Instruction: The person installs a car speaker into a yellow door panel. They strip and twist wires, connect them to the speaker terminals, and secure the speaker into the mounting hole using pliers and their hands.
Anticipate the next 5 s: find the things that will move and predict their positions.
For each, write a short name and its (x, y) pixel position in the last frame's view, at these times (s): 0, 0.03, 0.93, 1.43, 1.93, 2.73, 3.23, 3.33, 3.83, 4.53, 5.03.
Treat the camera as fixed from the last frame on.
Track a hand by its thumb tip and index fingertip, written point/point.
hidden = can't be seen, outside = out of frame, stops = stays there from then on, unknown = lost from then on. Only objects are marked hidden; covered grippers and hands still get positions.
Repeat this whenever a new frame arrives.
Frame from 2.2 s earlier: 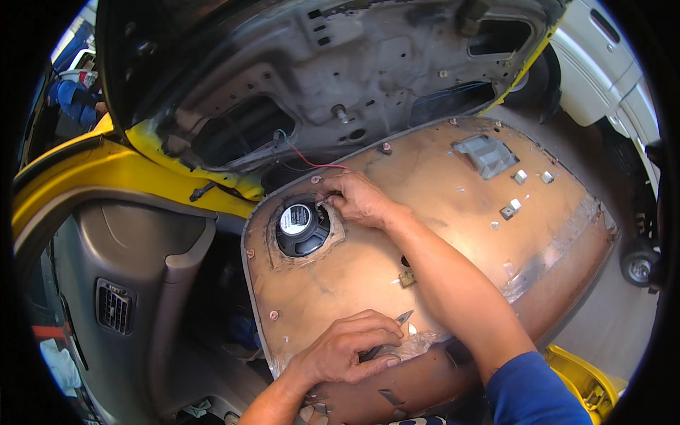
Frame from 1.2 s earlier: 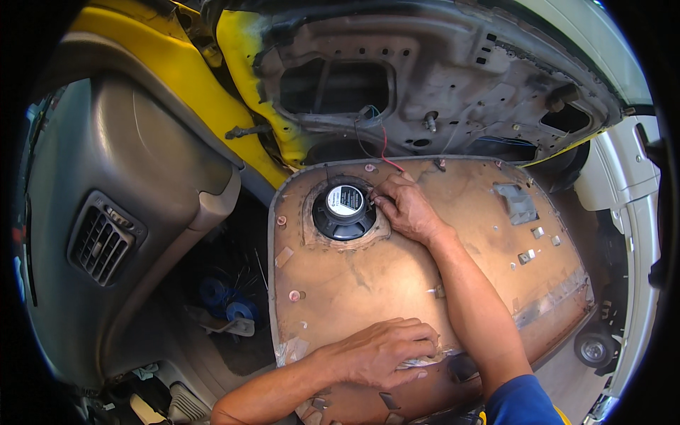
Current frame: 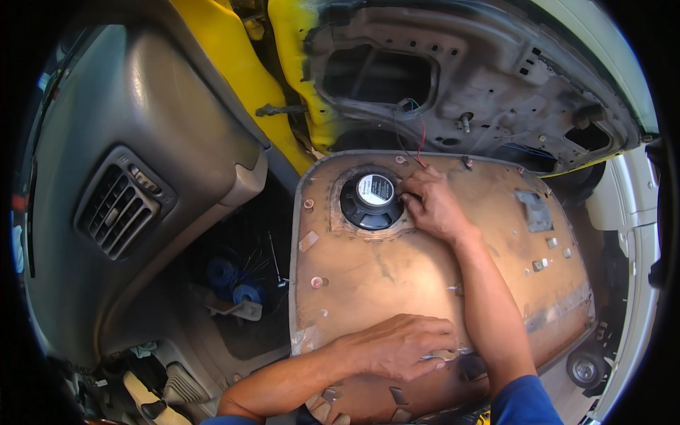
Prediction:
black-handled cutting pliers: (438, 354) (438, 354) (443, 340) stops
left hand: (437, 367)/(451, 352) (438, 367)/(451, 352) (392, 200)/(385, 177) (391, 200)/(384, 177) (391, 201)/(386, 174) (392, 202)/(387, 174) (389, 202)/(385, 173) (388, 201)/(384, 174) (389, 200)/(386, 173) (394, 201)/(391, 170) (394, 201)/(393, 174)

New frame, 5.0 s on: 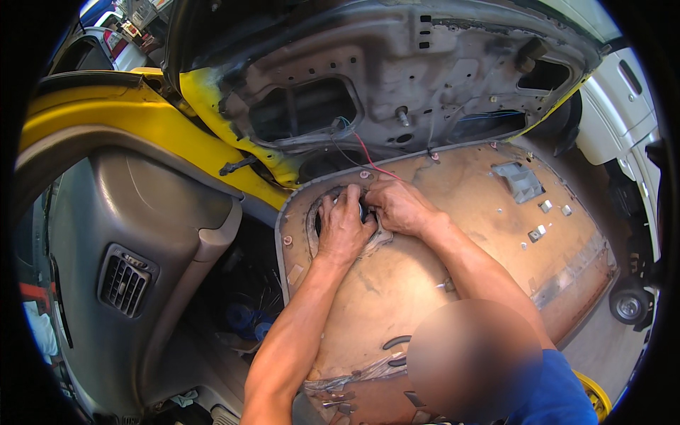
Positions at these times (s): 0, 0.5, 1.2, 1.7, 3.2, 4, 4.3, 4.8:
black-handled cutting pliers: (401, 348) (401, 348) (401, 348) (401, 348) (401, 348) (430, 330) (438, 322) (448, 269)
red and black speaker wires: (372, 166) (372, 165) (373, 164) (372, 164) (364, 170) (375, 181) stops
left hand: (368, 218)/(358, 194) (369, 218)/(356, 193) (368, 219)/(356, 197) (367, 217)/(358, 197) (397, 201)/(396, 188) (420, 223)/(421, 215) (425, 228)/(424, 219) (429, 229)/(430, 220)
right hand: (378, 209)/(374, 208) (379, 213)/(374, 210) (381, 208)/(371, 202) (382, 206)/(372, 200) (403, 193)/(400, 182) (455, 350)/(446, 340) (456, 321)/(464, 310) (464, 264)/(457, 266)

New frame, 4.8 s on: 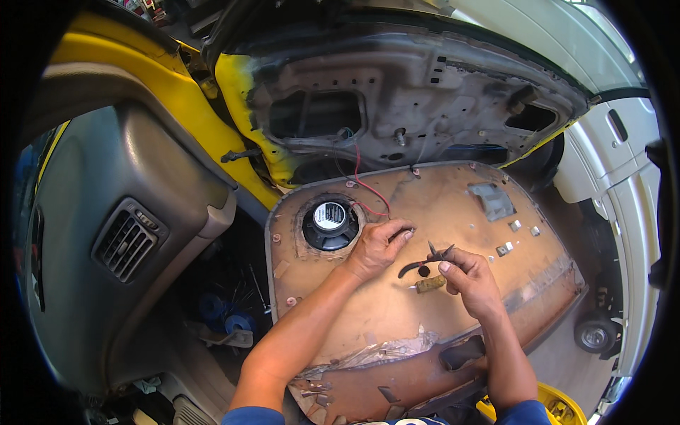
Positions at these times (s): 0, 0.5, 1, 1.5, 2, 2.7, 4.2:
black-handled cutting pliers: (430, 261) (434, 246) (432, 251) (428, 252) (431, 252) (425, 252) (425, 255)
left hand: (410, 235)/(411, 227) (400, 232)/(405, 226) (401, 236)/(408, 231) (400, 237)/(408, 231) (403, 237)/(408, 231) (401, 247)/(408, 241) (398, 246)/(408, 238)
right hand: (440, 266)/(433, 268) (436, 258)/(428, 249) (433, 250)/(431, 246) (429, 250)/(427, 249) (433, 249)/(430, 246) (430, 255)/(430, 252) (428, 249)/(427, 249)

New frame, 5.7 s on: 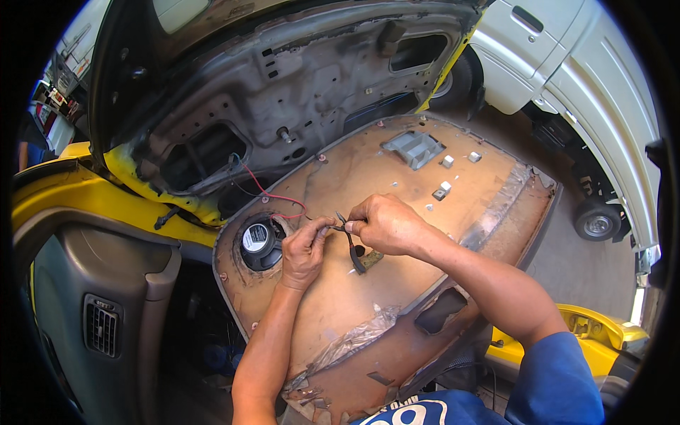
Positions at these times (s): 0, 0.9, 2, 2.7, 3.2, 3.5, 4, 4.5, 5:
black-handled cutting pliers: (350, 235) (357, 242) (353, 242) (358, 239) (352, 238) (355, 241) (357, 247) (380, 300) (378, 294)
red and black speaker wires: (280, 198) (282, 200) (282, 201) (281, 201) (282, 200) (282, 201) (281, 201) (279, 200) (266, 192)
left hand: (327, 228)/(329, 221) (327, 230)/(331, 226) (326, 240)/(334, 232) (326, 228)/(330, 223) (329, 230)/(332, 224) (331, 235)/(335, 232) (327, 231)/(330, 225) (325, 229)/(329, 222) (279, 218)/(278, 212)
right hand: (349, 226)/(355, 229) (359, 234)/(365, 240) (350, 230)/(355, 240) (359, 229)/(362, 231) (352, 228)/(356, 229) (351, 236)/(360, 233) (361, 241)/(363, 245) (379, 294)/(377, 287) (288, 220)/(277, 202)

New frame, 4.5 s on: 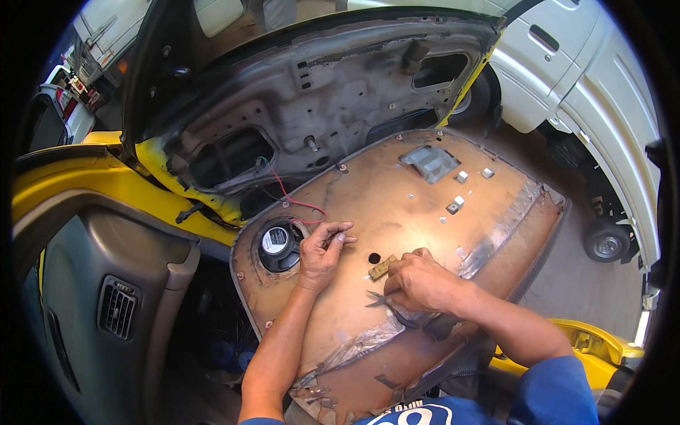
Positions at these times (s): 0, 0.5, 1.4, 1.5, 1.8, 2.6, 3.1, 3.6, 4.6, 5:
black-handled cutting pliers: (391, 304) (390, 298) (390, 298) (390, 298) (390, 298) (390, 298) (390, 298) (390, 298) (390, 295) (381, 293)
red and black speaker wires: (301, 204) (289, 196) (294, 190) (295, 190) (292, 188) (294, 188) (296, 184) (294, 185) (305, 192) (305, 192)
left hand: (343, 235)/(347, 228) (300, 221)/(299, 216) (280, 229)/(279, 220) (280, 228)/(278, 220) (280, 228)/(278, 219) (276, 226)/(280, 217) (274, 226)/(278, 217) (274, 226)/(278, 216) (298, 224)/(293, 221) (296, 225)/(291, 221)
right hand: (391, 299)/(389, 293) (309, 224)/(299, 206) (310, 224)/(302, 221) (310, 223)/(301, 221) (309, 223)/(301, 221) (311, 223)/(306, 224) (312, 223)/(305, 221) (306, 224)/(302, 222) (406, 322)/(398, 282) (390, 301)/(391, 289)

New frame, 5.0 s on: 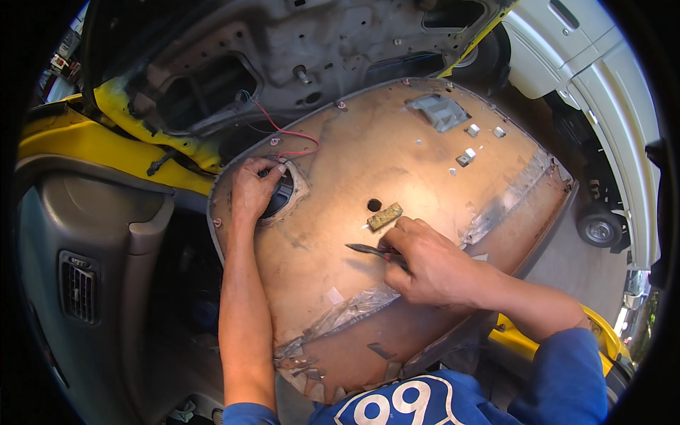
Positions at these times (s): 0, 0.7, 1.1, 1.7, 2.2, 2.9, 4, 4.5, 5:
black-handled cutting pliers: (381, 253) (301, 191) (305, 190) (299, 191) (298, 190) (296, 188) (293, 181) stops
left hand: (282, 169)/(276, 166) (283, 167)/(278, 164) (285, 166)/(280, 163) (285, 165)/(279, 163) (285, 167)/(279, 164) (282, 173)/(279, 168) (279, 187)/(281, 171) stops
right hand: (391, 263)/(392, 249) (297, 184)/(303, 192) (295, 189)/(301, 193) (294, 180)/(298, 192) (296, 178)/(296, 189) (295, 180)/(294, 193) (317, 201)/(318, 186) (314, 202)/(315, 185) (305, 195)/(310, 176)

